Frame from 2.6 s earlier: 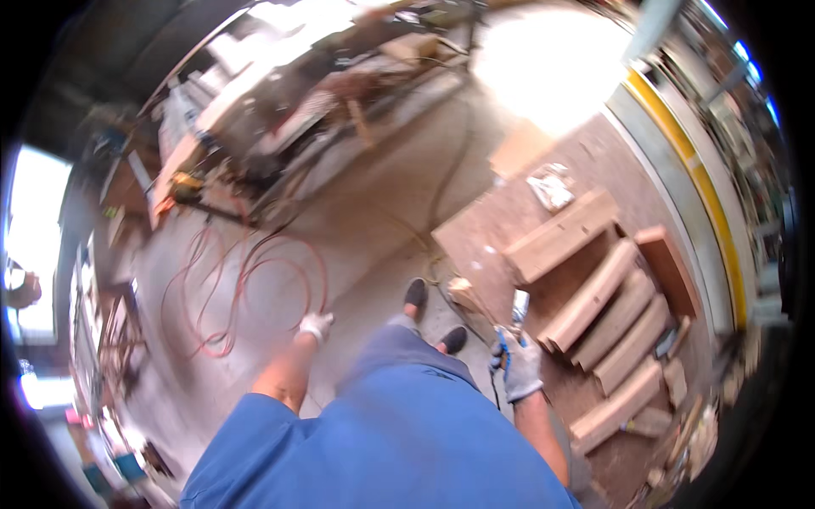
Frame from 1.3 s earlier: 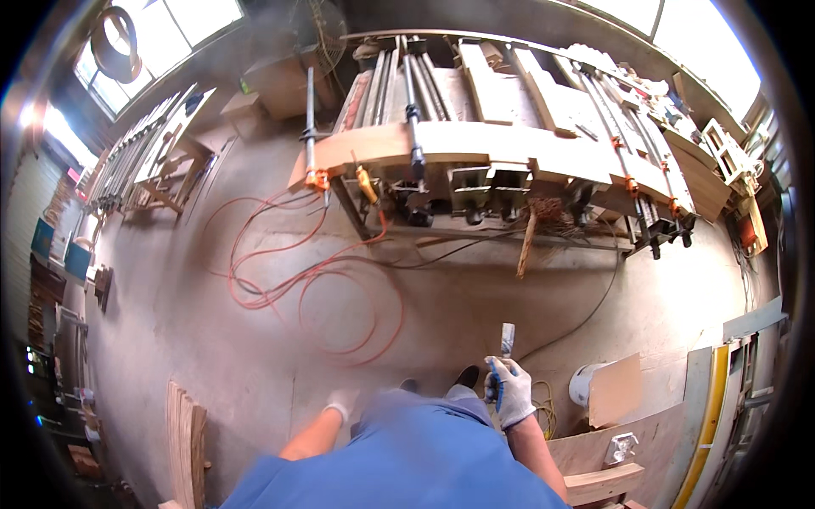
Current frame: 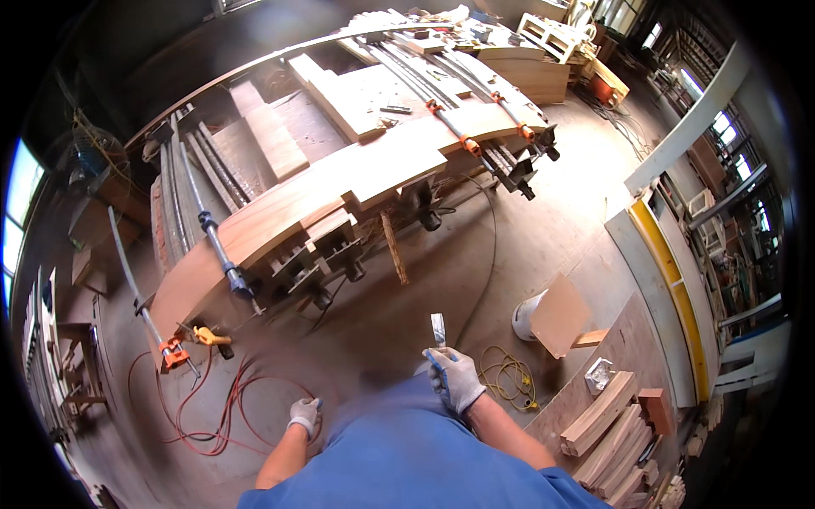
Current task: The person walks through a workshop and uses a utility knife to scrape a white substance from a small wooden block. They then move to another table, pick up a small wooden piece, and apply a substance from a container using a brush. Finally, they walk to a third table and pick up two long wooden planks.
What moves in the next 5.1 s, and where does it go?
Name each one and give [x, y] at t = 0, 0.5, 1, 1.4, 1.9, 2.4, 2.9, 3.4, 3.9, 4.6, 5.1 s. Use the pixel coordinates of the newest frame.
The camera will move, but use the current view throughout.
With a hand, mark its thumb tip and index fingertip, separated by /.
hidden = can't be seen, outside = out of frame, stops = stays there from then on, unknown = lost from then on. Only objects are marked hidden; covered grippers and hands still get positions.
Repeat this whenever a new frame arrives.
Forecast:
metal putty knife with wooden handle: [441, 341] [494, 294] [551, 272] [576, 248] [589, 216] [605, 177] [601, 149] [586, 124] [579, 96] [548, 63] [510, 50]
left hand: [317, 400]/[317, 401] [342, 370]/[339, 371] [449, 261]/[443, 253] [530, 202]/[527, 187] [535, 182]/[532, 168] [549, 153]/[542, 149] [570, 129]/[564, 126] [562, 123]/[555, 121] [563, 112]/[557, 111] [532, 87]/[526, 87] [529, 83]/[524, 85]
right hand: [429, 352]/[430, 357] [485, 301]/[482, 306] [543, 274]/[539, 280] [569, 248]/[564, 253] [585, 215]/[581, 219] [601, 178]/[599, 183] [599, 151]/[597, 156] [586, 125]/[585, 129] [579, 100]/[578, 103] [545, 67]/[546, 68] [506, 51]/[506, 52]

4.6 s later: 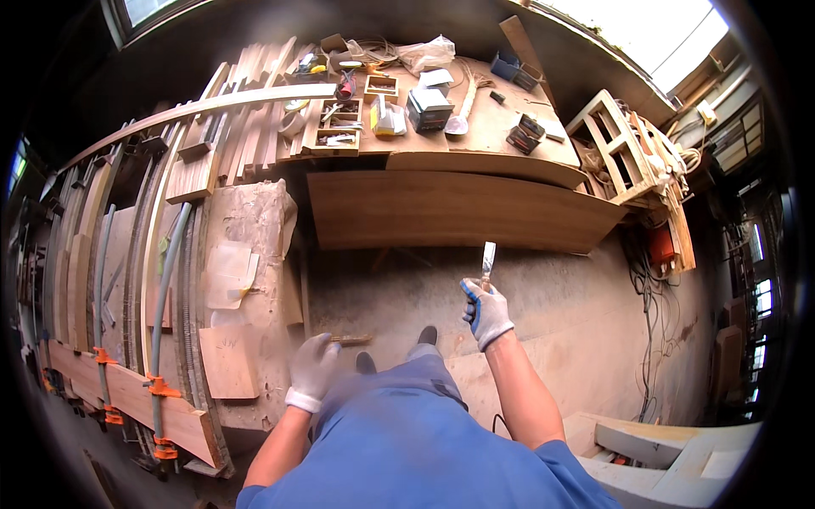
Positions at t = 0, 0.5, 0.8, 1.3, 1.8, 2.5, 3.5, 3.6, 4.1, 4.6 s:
metal putty knife with wooden handle: [485, 272] [478, 166] [466, 148] [449, 145] [423, 183] [343, 302] [264, 321] [248, 327] [246, 336] hidden
round translucent plastic lid with white residue: [456, 126] [456, 126] [456, 126] [447, 135] [469, 115] [316, 351] [224, 349] [226, 346] [223, 349] [223, 342]
left hand: [334, 349]/[326, 338] [357, 324]/[346, 319] [372, 325]/[358, 325] [383, 324]/[368, 327] [392, 327]/[379, 329] [330, 350]/[321, 347] [244, 357]/[225, 357] [252, 351]/[235, 349] [254, 351]/[238, 351] [256, 363]/[234, 351]
right hand: [465, 282]/[468, 284] [464, 167]/[463, 169] [454, 147]/[449, 154] [444, 145]/[441, 148] [461, 133]/[461, 140] [353, 322]/[350, 325] [278, 323]/[277, 320] [261, 329]/[249, 320] [275, 348]/[248, 334] [280, 341]/[267, 339]

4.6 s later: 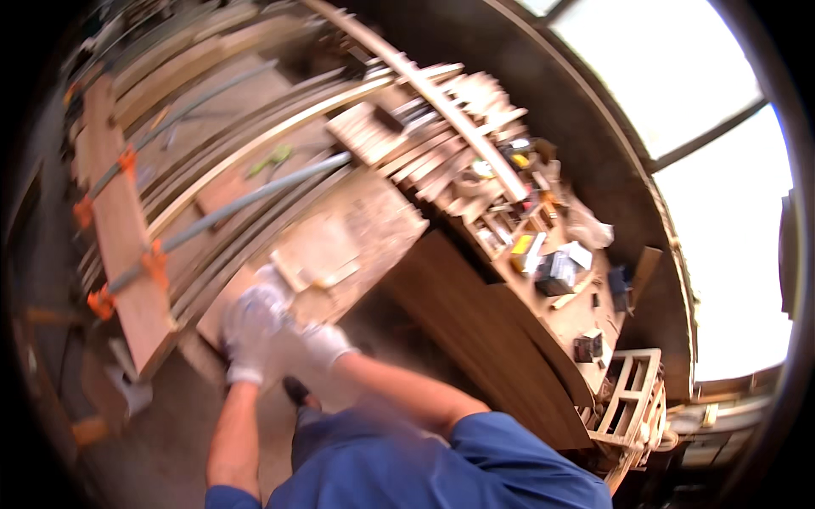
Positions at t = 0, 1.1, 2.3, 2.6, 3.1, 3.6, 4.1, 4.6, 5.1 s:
metal putty knife with wooden handle: hidden [310, 319] [285, 292] [297, 315] [285, 296] [294, 317] [304, 296] [292, 306] [301, 325]
right hand: [304, 341]/[292, 325] [320, 331]/[315, 314] [295, 310]/[291, 291] [311, 334]/[298, 315] [294, 315]/[286, 298] [303, 340]/[293, 315] [310, 310]/[307, 274] [308, 336]/[296, 308] [314, 347]/[296, 321]

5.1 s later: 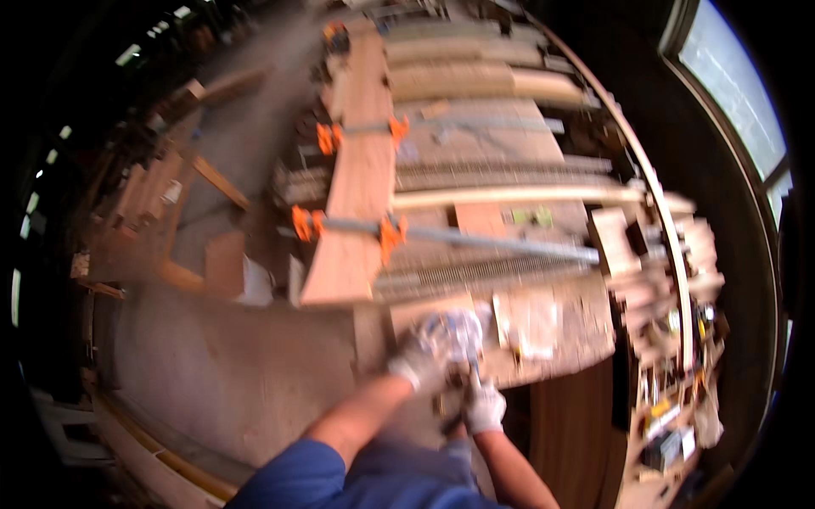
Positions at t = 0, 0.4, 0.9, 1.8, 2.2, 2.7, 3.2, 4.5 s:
metal putty knife with wooden handle: [472, 365] [484, 358] [487, 342] [495, 378] [474, 351] [475, 340] stops
left hand: [449, 350]/[452, 330] [452, 346]/[454, 327] [457, 346]/[456, 328] [450, 354]/[434, 326] [445, 360]/[445, 339] [446, 357]/[451, 347] stops
right hand: [467, 388]/[471, 359] [476, 379]/[485, 349] [483, 357]/[486, 334] [489, 399]/[502, 379] [471, 379]/[475, 354] [462, 371]/[478, 339] [467, 363]/[474, 339] [472, 356]/[480, 349]

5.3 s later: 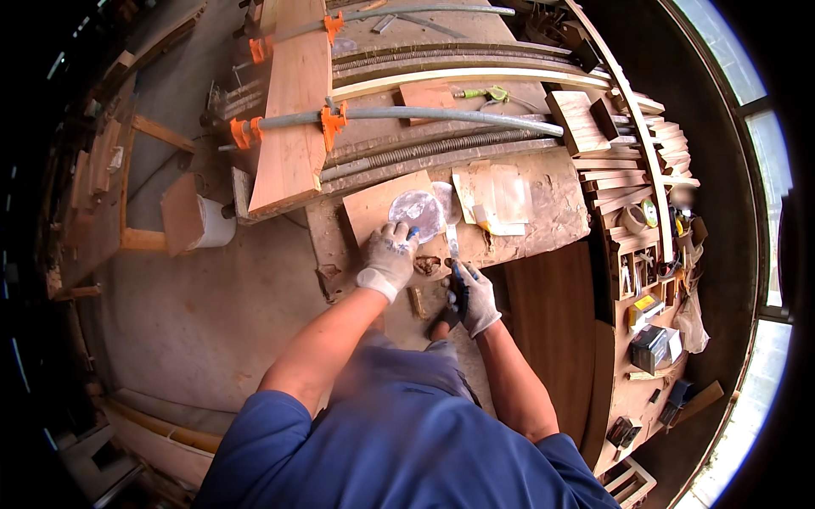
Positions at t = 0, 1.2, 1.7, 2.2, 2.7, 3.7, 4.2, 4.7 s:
metal putty knife with wooden handle: [453, 251] [433, 243] [436, 226] [435, 235] [459, 253] [439, 242] [442, 230] [445, 227]
right hand: [458, 263]/[450, 265] [431, 274]/[435, 245] [436, 261]/[440, 230] [439, 274]/[439, 243] [458, 288]/[465, 259] [450, 258]/[448, 269] [455, 243]/[456, 256] [456, 244]/[456, 255]

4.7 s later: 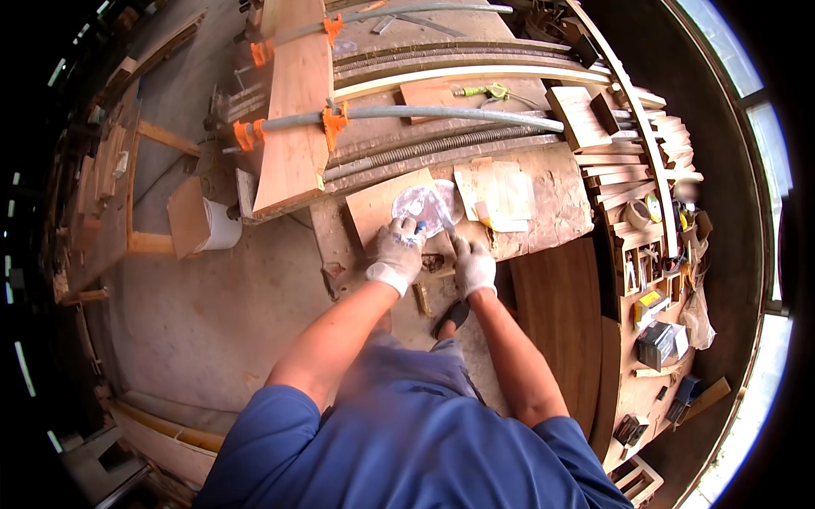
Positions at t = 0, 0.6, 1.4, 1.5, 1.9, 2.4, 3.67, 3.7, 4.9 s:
metal putty knife with wooden handle: [448, 225] [443, 221] [477, 260] [472, 260] [467, 267] [462, 279] [460, 304] [459, 305] [298, 300]
left hand: [420, 240]/[421, 231] [419, 238]/[419, 230] [463, 274]/[462, 246] [466, 267]/[465, 247] [471, 268]/[469, 256] [402, 195]/[411, 206] [456, 299]/[456, 284] [456, 303]/[456, 288] [279, 278]/[291, 280]
right hand: [459, 241]/[460, 253] [448, 237]/[456, 242] [490, 291]/[510, 282] [482, 291]/[502, 281] [466, 299]/[482, 280] [460, 316]/[469, 308] [458, 329]/[461, 322] [455, 331]/[458, 325] [294, 324]/[303, 326]

